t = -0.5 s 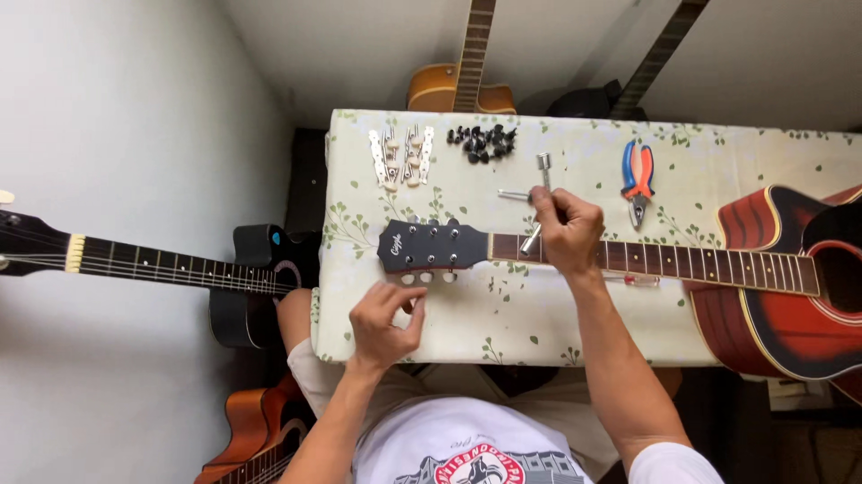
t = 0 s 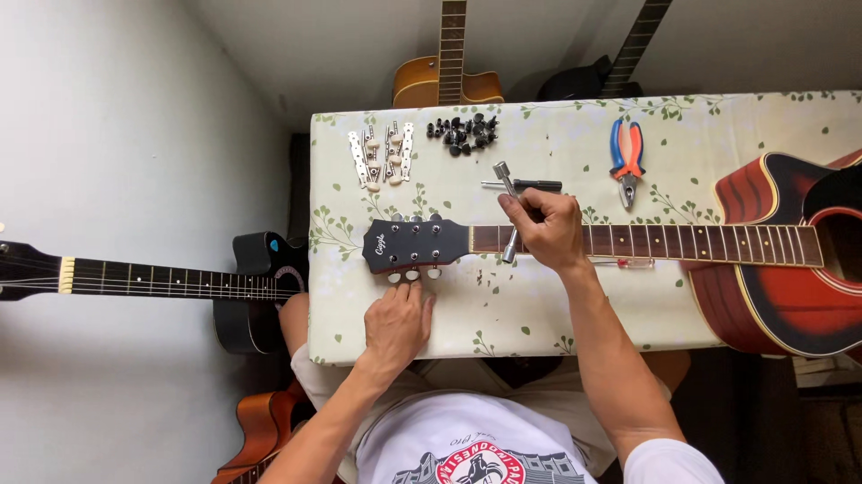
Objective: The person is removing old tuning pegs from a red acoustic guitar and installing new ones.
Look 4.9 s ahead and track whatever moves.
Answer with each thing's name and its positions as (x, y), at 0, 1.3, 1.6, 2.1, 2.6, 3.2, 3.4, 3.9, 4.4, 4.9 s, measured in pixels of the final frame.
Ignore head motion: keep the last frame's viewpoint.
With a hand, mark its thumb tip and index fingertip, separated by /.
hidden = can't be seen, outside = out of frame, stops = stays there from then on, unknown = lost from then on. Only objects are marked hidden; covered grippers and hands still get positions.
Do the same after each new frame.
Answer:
silver Y-shaped socket wrench: (516, 208) (500, 212) (476, 193) (353, 253) (357, 255) (364, 241) (369, 243) stops
left hand: (434, 301)/(419, 284) (386, 259)/(384, 257) (374, 260)/(376, 250) (364, 264)/(371, 254) (379, 267)/(376, 262) (379, 264)/(383, 263) (376, 266)/(383, 262) (383, 263)/(383, 263) stops
right hand: (505, 198)/(519, 227) (490, 203)/(504, 225) (473, 194)/(478, 202) (355, 250)/(368, 246) (357, 262)/(353, 264) (378, 263)/(370, 256) (377, 259)/(372, 256) (368, 259)/(374, 254) stops

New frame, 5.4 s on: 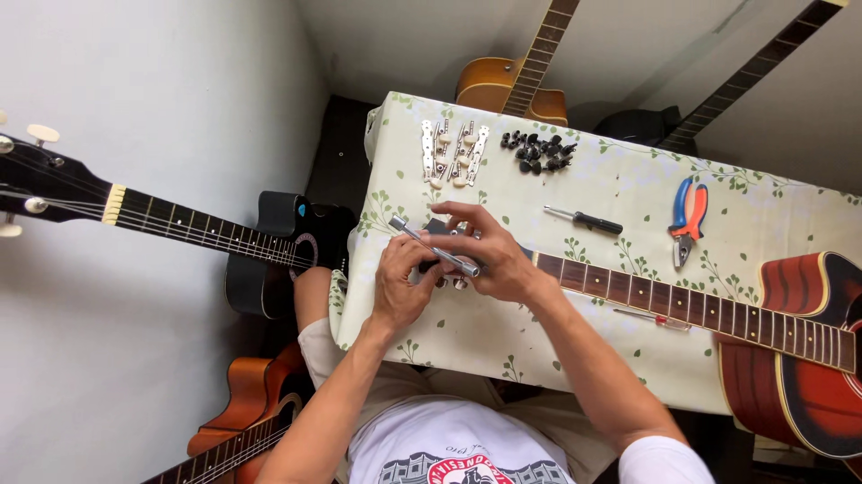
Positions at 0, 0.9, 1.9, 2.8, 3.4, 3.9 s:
right hand: (442, 250)/(426, 222) (428, 259)/(437, 254) (453, 244)/(427, 232) (450, 256)/(426, 258) (430, 272)/(438, 261) (443, 260)/(436, 262)

